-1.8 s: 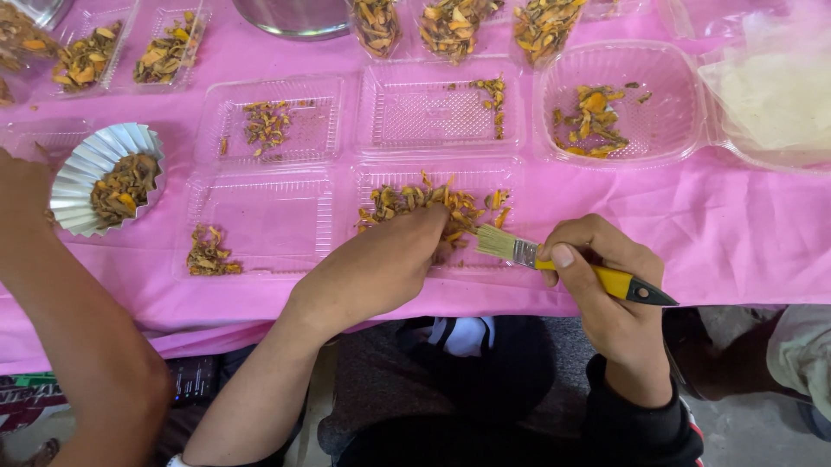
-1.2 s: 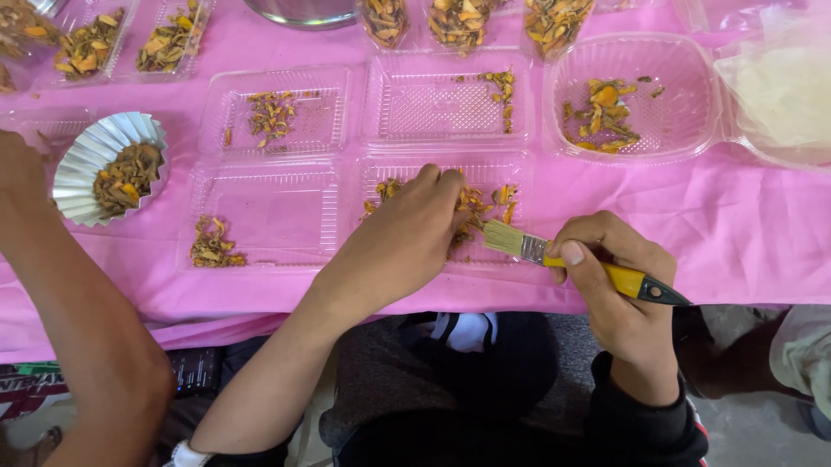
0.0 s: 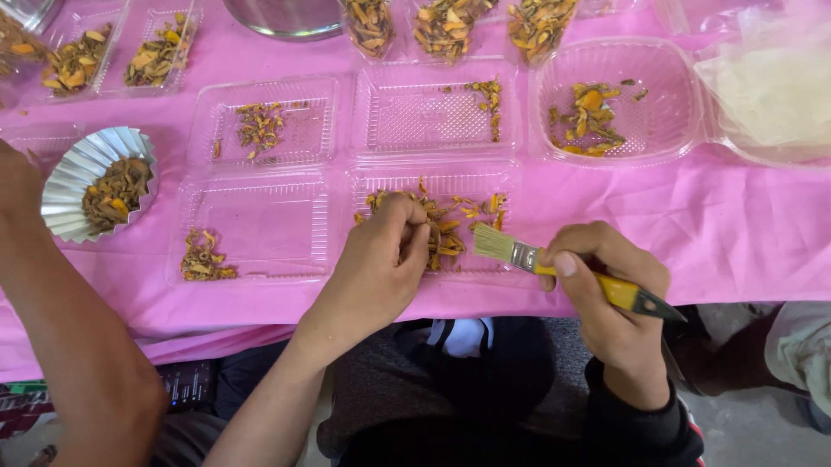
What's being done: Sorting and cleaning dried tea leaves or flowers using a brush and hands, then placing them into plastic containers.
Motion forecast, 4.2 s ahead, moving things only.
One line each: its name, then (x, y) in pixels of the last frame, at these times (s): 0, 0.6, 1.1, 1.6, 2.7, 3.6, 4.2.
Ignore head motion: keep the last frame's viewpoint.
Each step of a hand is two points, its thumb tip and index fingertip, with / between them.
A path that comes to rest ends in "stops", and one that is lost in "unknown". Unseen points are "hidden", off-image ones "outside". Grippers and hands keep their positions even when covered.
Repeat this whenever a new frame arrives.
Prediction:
yellow-handled paintbrush: (575, 272) (496, 308) (540, 314) (537, 312) (568, 314) (558, 294) (539, 296)
small dried brown-orange piece: hidden (415, 227) (420, 238) (426, 246) (427, 237) hidden hidden
left hand: (425, 232)/(421, 243) (425, 237)/(418, 241) (426, 245)/(420, 251) (425, 252)/(427, 257) (421, 231)/(413, 237) (436, 167)/(426, 189) (431, 255)/(414, 268)
right hand: (564, 253)/(548, 265) (499, 307)/(484, 279) (546, 322)/(530, 287) (535, 299)/(513, 283) (571, 309)/(545, 282) (572, 289)/(553, 267) (550, 289)/(536, 269)

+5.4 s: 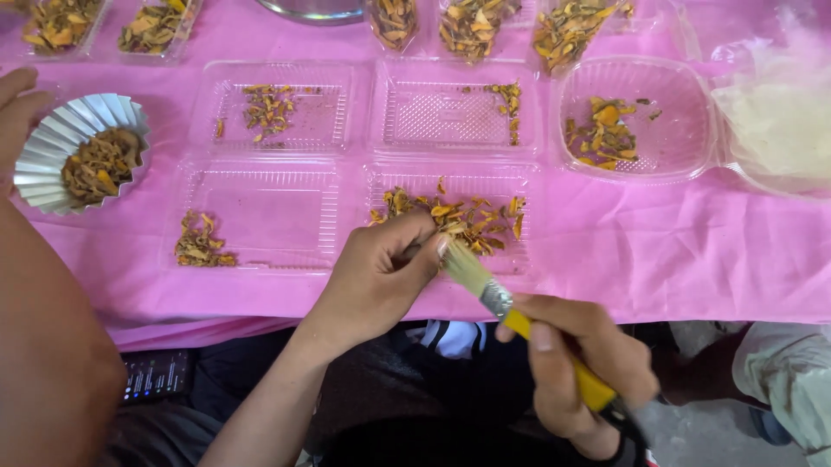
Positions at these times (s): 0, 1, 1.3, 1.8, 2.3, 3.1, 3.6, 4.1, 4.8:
yellow-handled paintbrush: (535, 333) (611, 333) (610, 331) (593, 360) (598, 330) (621, 373) (666, 376) (611, 309) (610, 305)
dried orange slice: (444, 239) (455, 247) (454, 247) (445, 271) (436, 278) (462, 278) (478, 255) hidden hidden
left hand: (445, 237)/(411, 269) (450, 249)/(424, 277) (448, 250)/(430, 277) (435, 263)/(439, 278) (423, 272)/(438, 262) (459, 282)/(444, 305) (466, 255)/(462, 266) (595, 112)/(608, 129) (460, 246)/(447, 213)
right hand: (553, 317)/(534, 291) (623, 326)/(594, 296) (619, 324)/(588, 296) (604, 348)/(567, 322) (618, 343)/(582, 308) (630, 366)/(592, 331) (679, 369)/(634, 334) (613, 299)/(595, 281) (619, 290)/(597, 272)

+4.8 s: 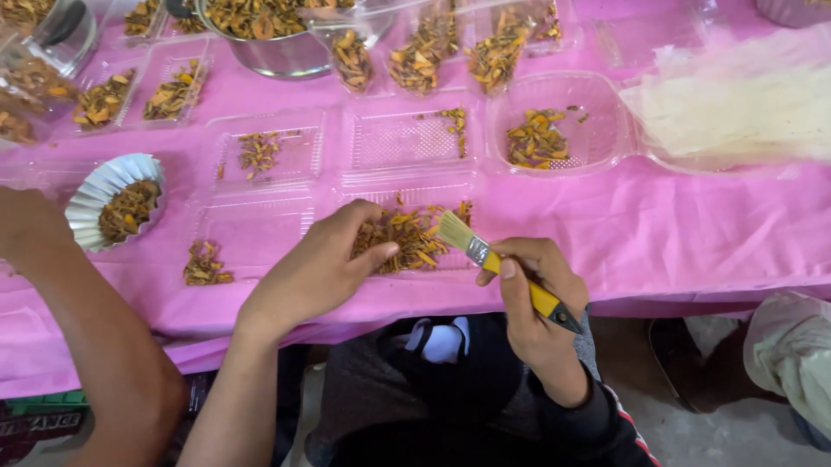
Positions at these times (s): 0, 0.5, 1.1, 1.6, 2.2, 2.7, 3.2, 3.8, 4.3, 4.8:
yellow-handled paintbrush: (509, 274) (502, 263) (503, 265) (494, 266) (492, 269) (493, 268) (494, 269) (492, 269) (479, 276) (432, 292)
curled dried orange piece: hidden hidden hidden hidden hidden hidden hidden hidden (373, 229) (355, 233)
left hand: (391, 241)/(385, 217) (436, 257)/(413, 233) (398, 206)/(395, 219) (387, 226)/(394, 216) (348, 223)/(346, 212) (367, 232)/(382, 213) (372, 235)/(368, 244) (371, 240)/(374, 248) (374, 244)/(358, 260) (362, 251)/(347, 264)
right hand: (512, 259)/(497, 248) (502, 253)/(497, 239) (503, 255)/(496, 243) (495, 256)/(489, 245) (490, 256)/(485, 245) (492, 257)/(487, 245) (493, 257)/(488, 245) (490, 257)/(487, 246) (478, 268)/(471, 251) (430, 288)/(418, 266)

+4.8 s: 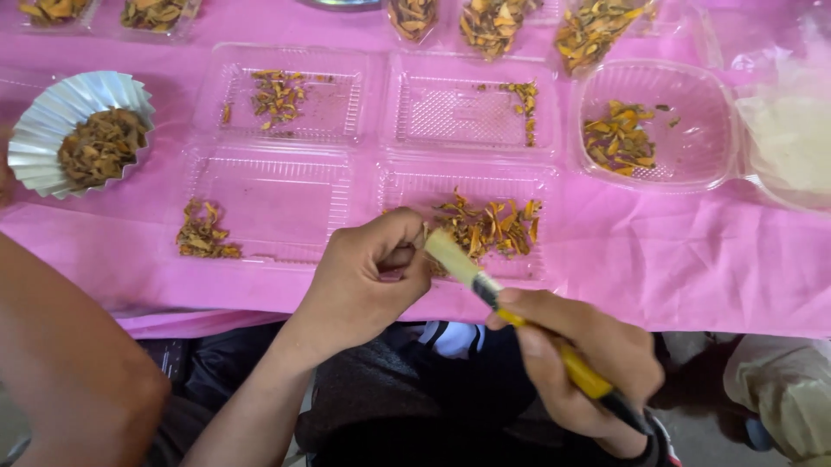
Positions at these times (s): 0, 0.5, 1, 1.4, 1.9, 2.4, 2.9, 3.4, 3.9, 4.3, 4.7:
yellow-handled paintbrush: (535, 332) (546, 334) (525, 333) (551, 342) (533, 351) (608, 325) (592, 290) (580, 291) (576, 280) (588, 290) (650, 327)
curled dried orange piece: (426, 235) (425, 244) (433, 233) (440, 238) (436, 242) (441, 251) (458, 253) (469, 248) (476, 255) (480, 282) (481, 280)
left hand: (428, 256)/(415, 273) (426, 263)/(388, 280) (437, 258)/(427, 276) (439, 250)/(458, 246) (441, 254)/(447, 252) (447, 268)/(431, 280) (451, 262)/(438, 277) (461, 256)/(466, 261) (465, 267)/(455, 284) (472, 288)/(462, 303) (481, 297)/(457, 317)
right hand: (533, 325)/(517, 295) (539, 325)/(522, 295) (524, 327)/(506, 309) (557, 327)/(536, 308) (546, 339)/(523, 313) (627, 325)/(594, 296) (625, 292)/(586, 275) (622, 275)/(578, 271) (626, 271)/(579, 265) (641, 263)/(583, 266) (657, 304)/(597, 290)

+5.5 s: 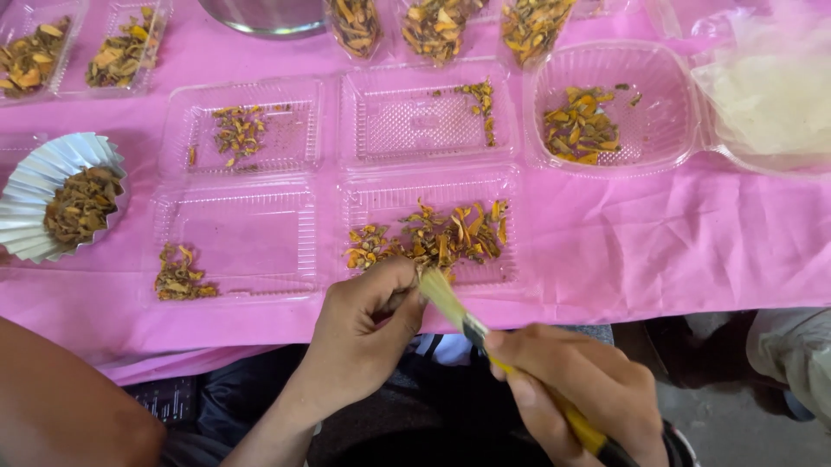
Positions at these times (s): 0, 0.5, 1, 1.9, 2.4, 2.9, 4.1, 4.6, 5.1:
yellow-handled paintbrush: (522, 379) (546, 366) (593, 292) (586, 290) (579, 294) (582, 293) (575, 305) (559, 303) (574, 300)
curled dried orange piece: (421, 272) (427, 281) (547, 130) hidden hidden hidden hidden hidden hidden
left hand: (424, 291)/(403, 320) (427, 287)/(394, 317) (535, 142)/(519, 171) outside (434, 463)/(458, 450) unknown
right hand: (528, 374)/(501, 348) (557, 387)/(544, 338) (607, 276)/(586, 257) (603, 278)/(583, 262) (594, 280)/(573, 265) (591, 281)/(568, 267) (583, 289)/(561, 274) (569, 289)/(551, 275) (585, 275)/(559, 265)

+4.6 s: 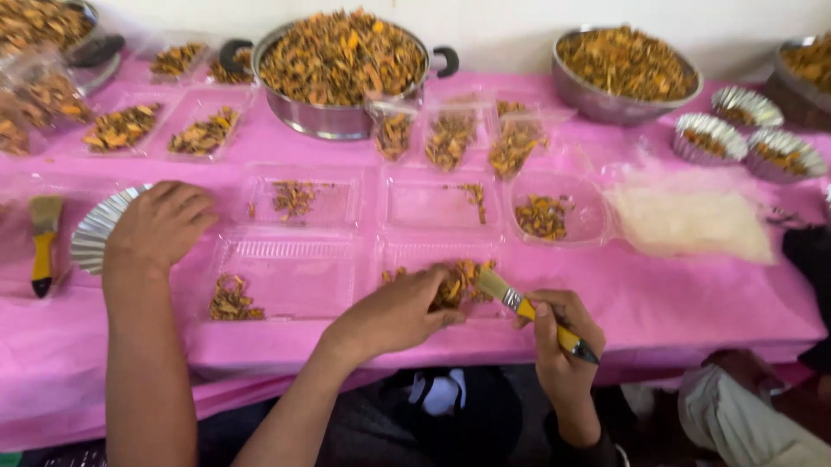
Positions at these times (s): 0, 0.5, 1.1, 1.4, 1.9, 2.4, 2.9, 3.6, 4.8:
yellow-handled paintbrush: (536, 317) (545, 317) (532, 314) (533, 305) (547, 301) (566, 307) (567, 315) (537, 321) (551, 343)
left hand: (460, 316)/(454, 294) (424, 270)/(423, 260) (447, 290)/(439, 289) (451, 294)/(453, 282) (445, 277)/(464, 265) (460, 279)/(472, 284) (449, 279)/(449, 287) (461, 275)/(461, 281) (466, 290)/(465, 294)
right hand: (543, 305)/(530, 299) (551, 300)/(534, 295) (527, 308)/(520, 299) (531, 300)/(524, 291) (541, 289)/(529, 284) (563, 297)/(550, 293) (564, 305)/(553, 296) (545, 316)/(525, 309) (555, 354)/(545, 327)

